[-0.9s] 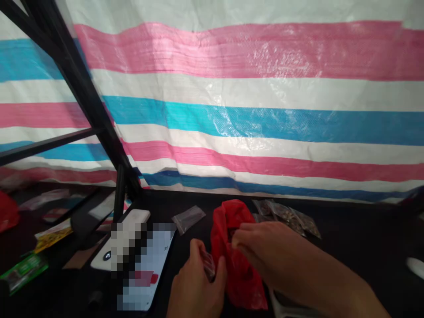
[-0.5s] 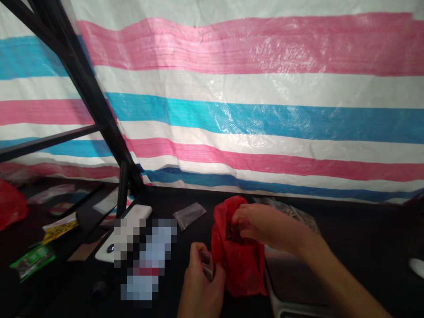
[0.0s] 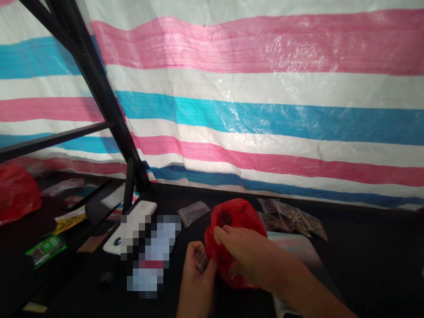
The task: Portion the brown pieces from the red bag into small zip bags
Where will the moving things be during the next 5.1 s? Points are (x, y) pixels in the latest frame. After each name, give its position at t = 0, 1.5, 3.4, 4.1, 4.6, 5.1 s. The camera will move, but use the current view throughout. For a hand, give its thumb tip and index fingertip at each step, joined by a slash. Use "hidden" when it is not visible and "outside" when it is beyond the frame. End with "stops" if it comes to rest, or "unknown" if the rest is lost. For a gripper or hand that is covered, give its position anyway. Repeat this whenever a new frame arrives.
red plastic bag: (235, 231) (224, 237) (228, 230) stops
small clear zip bag: (201, 261) (233, 272) (209, 219) (209, 216) (214, 219) (214, 218)
small clear plastic scoop cup: hidden (232, 233) hidden (233, 225) (224, 210) (228, 205)
left hand: (220, 250)/(208, 252) (231, 268)/(220, 255) (213, 223)/(212, 214) (218, 219)/(213, 204) (217, 215)/(218, 207) (219, 213)/(216, 206)
right hand: (234, 264)/(217, 248) (236, 245)/(225, 237) (250, 230)/(234, 226) (239, 230)/(234, 225) (224, 218)/(212, 211) (231, 210)/(216, 204)

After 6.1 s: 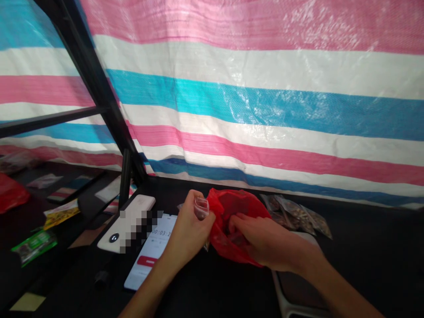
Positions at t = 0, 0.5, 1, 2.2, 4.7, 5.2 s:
small clear zip bag: (201, 210) (207, 217) (204, 212) (210, 215) (295, 261) (297, 260)
small clear plastic scoop cup: (237, 238) (242, 221) (228, 225) hidden (235, 225) (235, 225)
left hand: (210, 211)/(204, 203) (213, 219)/(214, 210) (213, 215)/(209, 201) (216, 208)/(210, 203) unknown
right hand: (250, 241)/(237, 238) (251, 226)/(241, 220) (234, 232)/(230, 226) unknown

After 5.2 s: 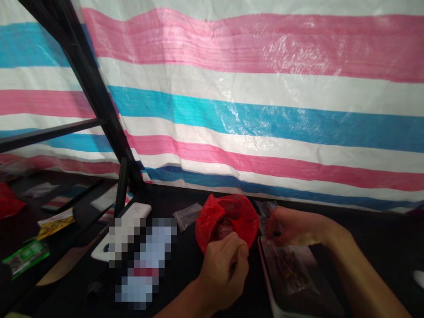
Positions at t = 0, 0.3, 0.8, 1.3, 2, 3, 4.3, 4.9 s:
red plastic bag: (227, 221) (227, 221) (227, 221) (227, 221) (227, 221) (237, 228) (231, 233) (233, 231)
small clear zip bag: (292, 268) (284, 262) (245, 240) (234, 225) (232, 223) (274, 227) hidden hidden
small clear zip bag: (188, 216) (188, 216) (188, 216) (188, 216) (188, 216) (188, 216) (224, 204) (215, 211)
left hand: (243, 243)/(247, 261) (248, 250)/(252, 249) (236, 228)/(245, 235) (231, 218)/(233, 223) (227, 215)/(229, 220) (213, 236)/(225, 216) (207, 220)/(211, 210) (221, 216)/(217, 197)
right hand: (278, 243)/(270, 242) (272, 239)/(268, 242) (240, 216)/(236, 209) (238, 208)/(235, 208) (232, 216)/(224, 207) (262, 201)/(257, 204) (224, 199)/(218, 193) (223, 214)/(217, 201)

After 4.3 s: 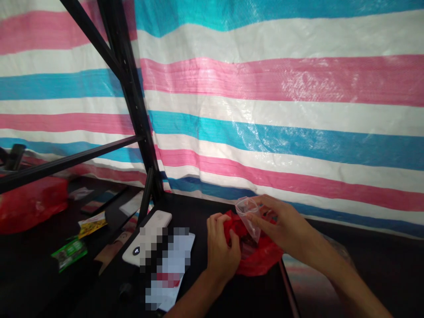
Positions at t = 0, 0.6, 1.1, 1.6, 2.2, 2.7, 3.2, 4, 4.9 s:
red plastic bag: (253, 247) (257, 246) (257, 246) (257, 246) (244, 241) (246, 229) stops
small clear zip bag: (249, 217) (240, 224) (239, 224) hidden hidden hidden (226, 228) (232, 221) (231, 226)
small clear plastic scoop cup: (254, 242) (254, 242) (254, 242) (250, 240) hidden hidden hidden (250, 217) (251, 209)
left hand: (228, 232)/(232, 222) (243, 230)/(238, 209) (235, 229)/(234, 215) unknown
right hand: (248, 212)/(241, 206) (247, 227)/(240, 214) unknown

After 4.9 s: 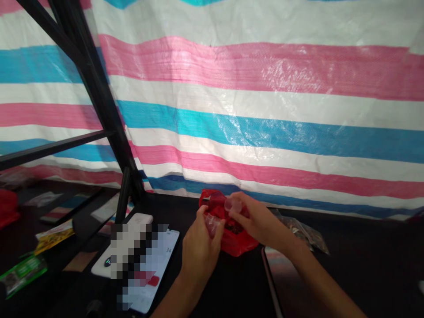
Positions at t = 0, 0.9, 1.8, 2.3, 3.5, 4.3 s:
small clear plastic scoop cup: (233, 205) hidden (230, 229) (238, 222) (238, 221) hidden
left hand: (219, 220)/(208, 207) (218, 235)/(206, 211) (217, 233)/(214, 216) (212, 224)/(208, 212) (221, 232)/(214, 226) (219, 228)/(214, 223)

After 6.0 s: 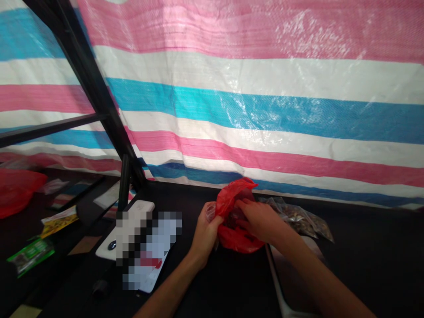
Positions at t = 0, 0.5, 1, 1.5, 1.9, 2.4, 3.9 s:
red plastic bag: (238, 216) (234, 215) (235, 216) (238, 218) (242, 226) (239, 217) (235, 214)
small clear zip bag: (211, 212) (204, 211) (206, 210) (209, 211) (216, 217) (212, 213) (220, 225)
small clear plastic scoop cup: (240, 213) (238, 214) (237, 215) (243, 209) (222, 210) (243, 215) (238, 218)
left hand: (223, 218)/(222, 207) (221, 215)/(222, 209) (220, 217)/(219, 208) (223, 213)/(218, 207) (226, 216)/(224, 207) (224, 218)/(219, 209) (231, 226)/(216, 220)
right hand: (241, 220)/(237, 212) (241, 223)/(236, 216) (239, 223)/(238, 218) (249, 216)/(244, 212) (230, 211)/(215, 203) (251, 219)/(240, 214) (245, 225)/(234, 221)

